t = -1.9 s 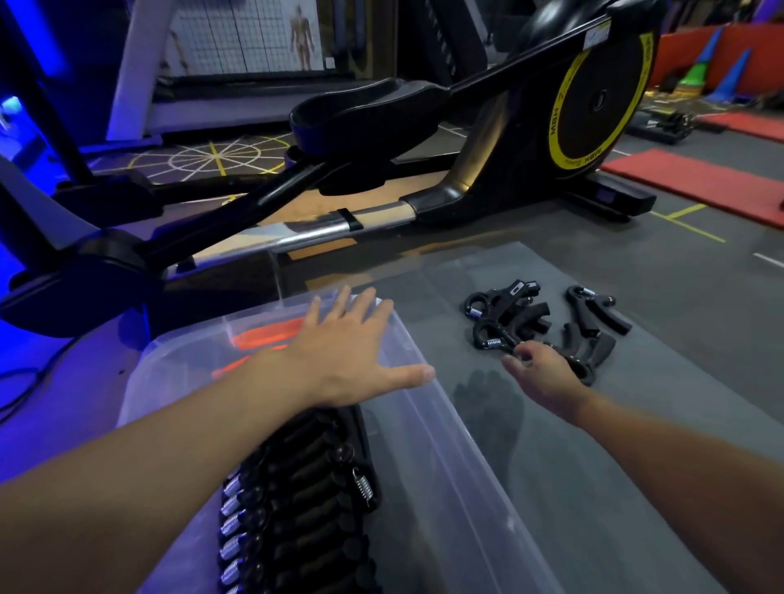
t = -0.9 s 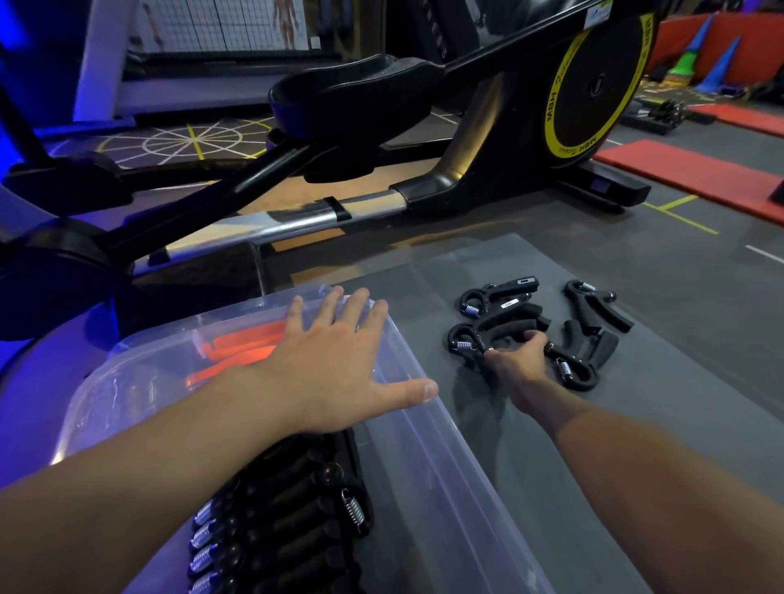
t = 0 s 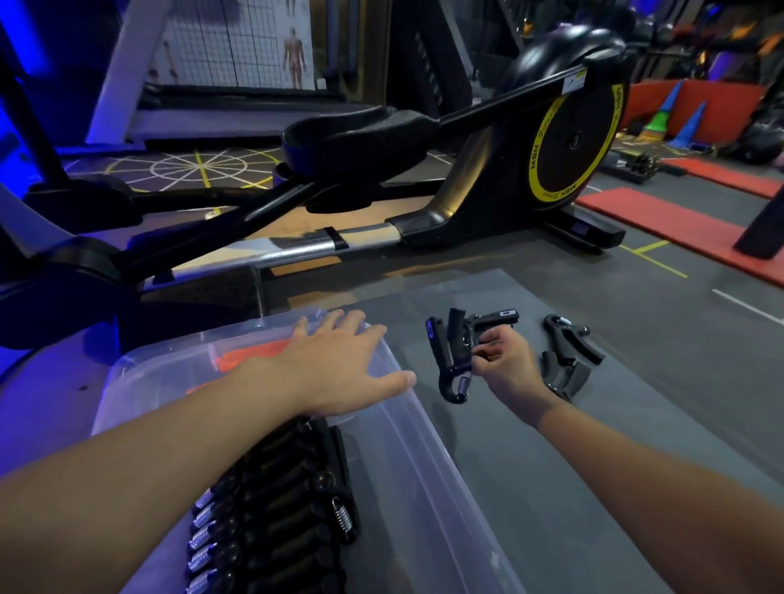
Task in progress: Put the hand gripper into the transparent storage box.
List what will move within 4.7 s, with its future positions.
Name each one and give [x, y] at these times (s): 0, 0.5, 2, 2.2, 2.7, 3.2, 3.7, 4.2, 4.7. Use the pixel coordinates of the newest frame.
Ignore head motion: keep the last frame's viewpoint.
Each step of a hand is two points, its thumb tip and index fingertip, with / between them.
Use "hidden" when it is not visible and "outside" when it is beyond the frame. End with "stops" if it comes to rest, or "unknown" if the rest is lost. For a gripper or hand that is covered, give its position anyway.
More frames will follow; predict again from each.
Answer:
black hand gripper with spring: [453, 359] [440, 342] [350, 466] [348, 477] [360, 497] [359, 497] [355, 493] stops
left hand: [414, 375]/[384, 323] [406, 291]/[399, 258] [340, 417]/[342, 398] [338, 423]/[338, 406] [374, 470]/[343, 415] [356, 510]/[337, 439] [355, 506]/[335, 413] [368, 504]/[353, 413] [370, 512]/[352, 407]
right hand: [471, 363]/[477, 346] [467, 324]/[470, 290] [399, 542]/[403, 422] [403, 541]/[400, 427] [404, 533]/[399, 434] [401, 526]/[399, 434] stops

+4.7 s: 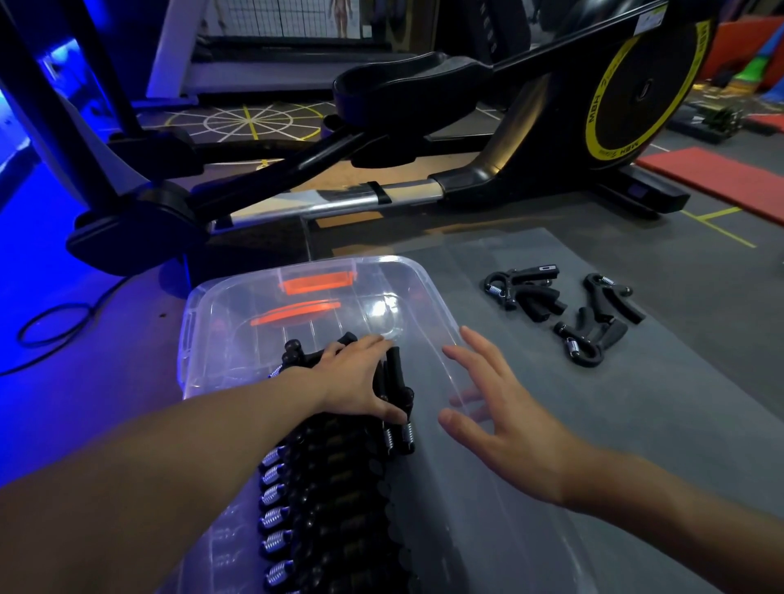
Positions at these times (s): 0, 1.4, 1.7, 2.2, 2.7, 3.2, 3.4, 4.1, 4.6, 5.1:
black hand gripper with spring: [399, 399] [395, 400] [410, 428] stops
black hand gripper with spring: [588, 339] [588, 339] [588, 339] [588, 339] [590, 337] [590, 337] [588, 339] [554, 380] [531, 319] [506, 351]
left hand: [408, 418]/[394, 337] [403, 409]/[387, 343] [413, 380]/[398, 332] [508, 384]/[474, 305] [513, 406]/[474, 295] [517, 411]/[471, 302] [520, 413]/[471, 304] [516, 411]/[469, 320] [495, 360]/[485, 305] [480, 338]/[490, 289]
right hand: [438, 414]/[437, 348] [439, 414]/[451, 335] [443, 409]/[454, 331] [556, 362]/[563, 347] [563, 358]/[593, 338] [558, 364]/[585, 333] [551, 367]/[574, 336] [530, 414]/[545, 367] [516, 367]/[538, 294] [510, 433]/[526, 296]

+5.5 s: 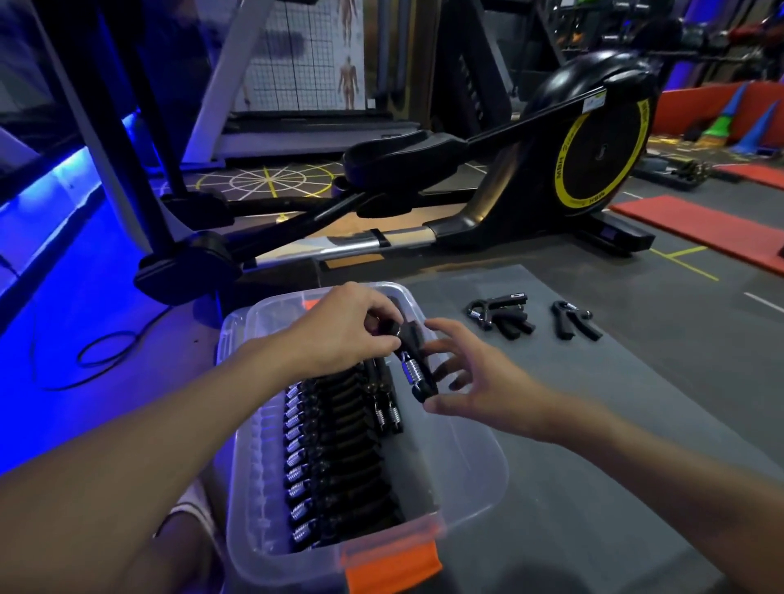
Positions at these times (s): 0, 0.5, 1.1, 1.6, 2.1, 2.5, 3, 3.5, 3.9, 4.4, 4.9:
black hand gripper with spring: [413, 358] [401, 432] [409, 490] [398, 492] [400, 498] [399, 483] [401, 484] [401, 492] stops
left hand: [399, 341]/[404, 328] [400, 411]/[405, 397] [411, 471]/[418, 457] [407, 479]/[400, 456] [414, 494]/[401, 468] [414, 487]/[400, 426] [411, 490]/[392, 420] [422, 449]/[405, 386] [453, 348]/[438, 317] [437, 321]/[421, 287] [434, 318]/[418, 279]
right hand: [422, 405]/[421, 325] [436, 436]/[437, 363] [439, 438]/[437, 366] [437, 437]/[435, 367] [438, 437]/[436, 367] [439, 437]/[436, 367] [438, 436]/[436, 366] [438, 433]/[435, 368] [497, 365]/[500, 348] [500, 334]/[515, 328] [504, 329]/[514, 312]

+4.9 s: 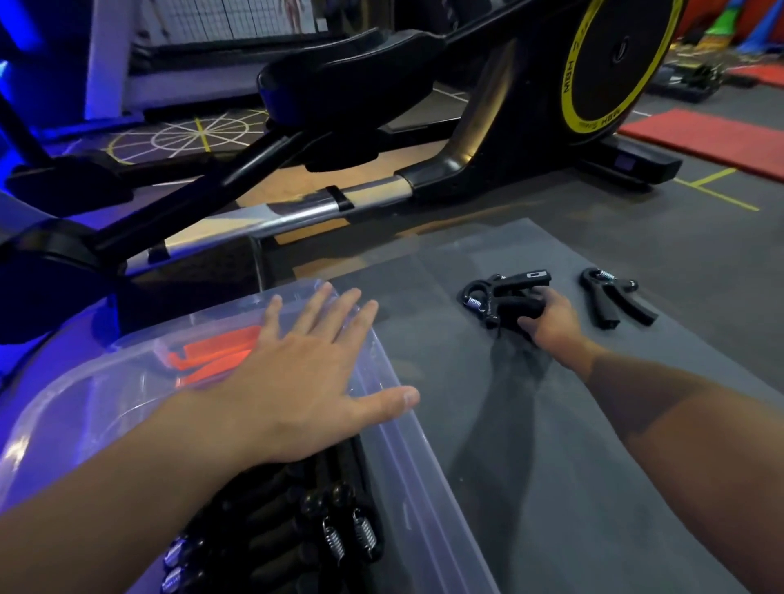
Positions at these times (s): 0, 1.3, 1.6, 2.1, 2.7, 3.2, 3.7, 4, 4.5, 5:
black hand gripper with spring: [501, 298] [507, 330] [377, 590] [366, 577] outside outside outside outside outside outside
left hand: [410, 395]/[377, 291] [468, 514]/[515, 368] outside/[400, 579] outside outside outside outside outside outside outside/[380, 575]
right hand: [520, 325]/[531, 296] [552, 214]/[573, 211] [379, 403]/[411, 394] [397, 438]/[410, 428] outside outside outside outside outside outside

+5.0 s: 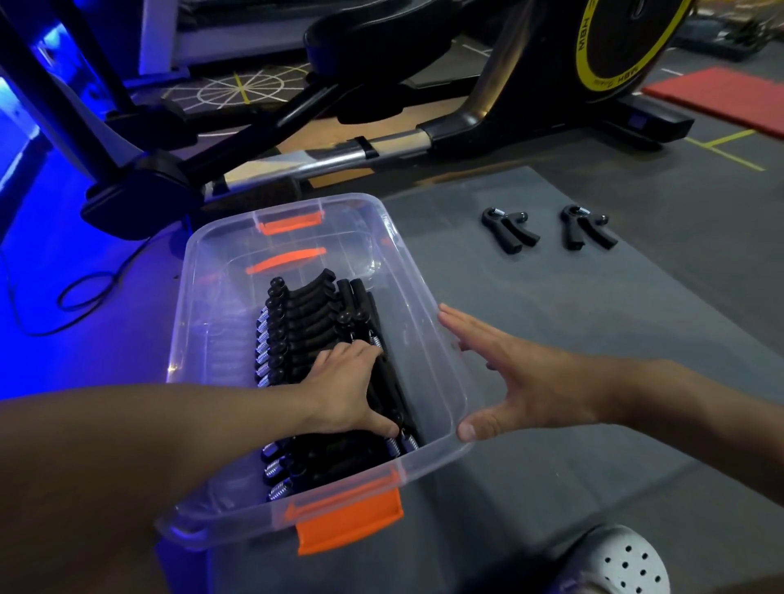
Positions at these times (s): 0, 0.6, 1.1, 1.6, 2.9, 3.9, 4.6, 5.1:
black hand gripper with spring: [508, 229] [508, 229] [508, 229] [508, 229] [507, 235] [482, 274] [453, 203] [353, 257]
left hand: [400, 433]/[385, 351] [400, 427]/[380, 360] [400, 428]/[379, 356] [399, 295]/[390, 261] [413, 256]/[401, 205] [434, 271]/[419, 225] [393, 226]/[397, 204] [323, 268]/[339, 192]
right hand: [459, 436]/[437, 308] [457, 435]/[438, 308] [457, 437]/[436, 308] [460, 336]/[455, 300] [492, 264]/[498, 252] [468, 304]/[500, 273] [449, 247]/[477, 194] [405, 311]/[376, 201]

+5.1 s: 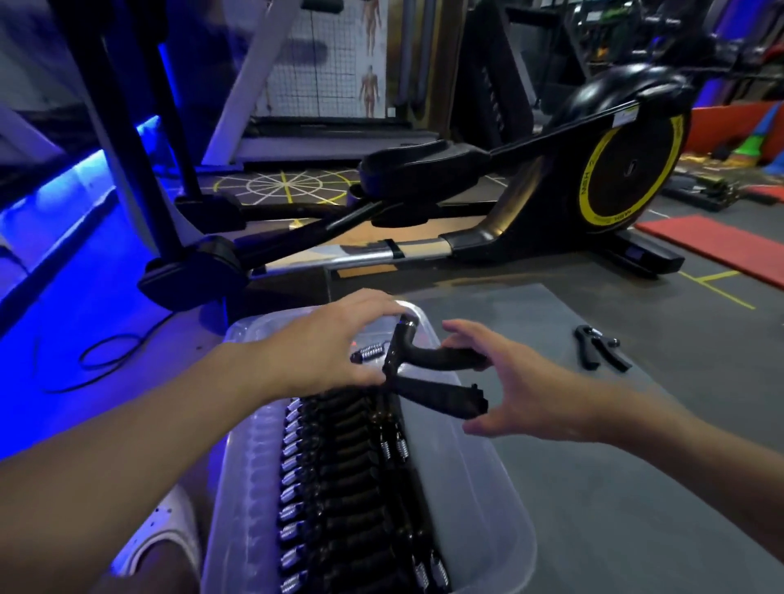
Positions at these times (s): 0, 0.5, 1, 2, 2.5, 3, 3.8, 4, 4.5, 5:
black hand gripper with spring: [416, 372] [378, 418] [356, 383] [350, 404] [349, 406] [350, 405] [356, 400] [379, 388] hidden hidden
left hand: [386, 377]/[408, 312] [357, 407]/[377, 374] [338, 383]/[331, 369] [329, 419]/[324, 402] [346, 429]/[334, 400] [358, 453]/[342, 383] [370, 435]/[352, 376] [410, 411]/[396, 356] [557, 360]/[539, 323] [562, 407]/[538, 370]
right hand: [460, 430]/[439, 324] [450, 441]/[397, 359] [438, 409]/[431, 339] [444, 446]/[436, 370] [444, 449]/[435, 373] [445, 449]/[435, 373] [445, 448]/[435, 374] [446, 432]/[440, 372] [562, 391]/[577, 376] [592, 373]/[613, 363]

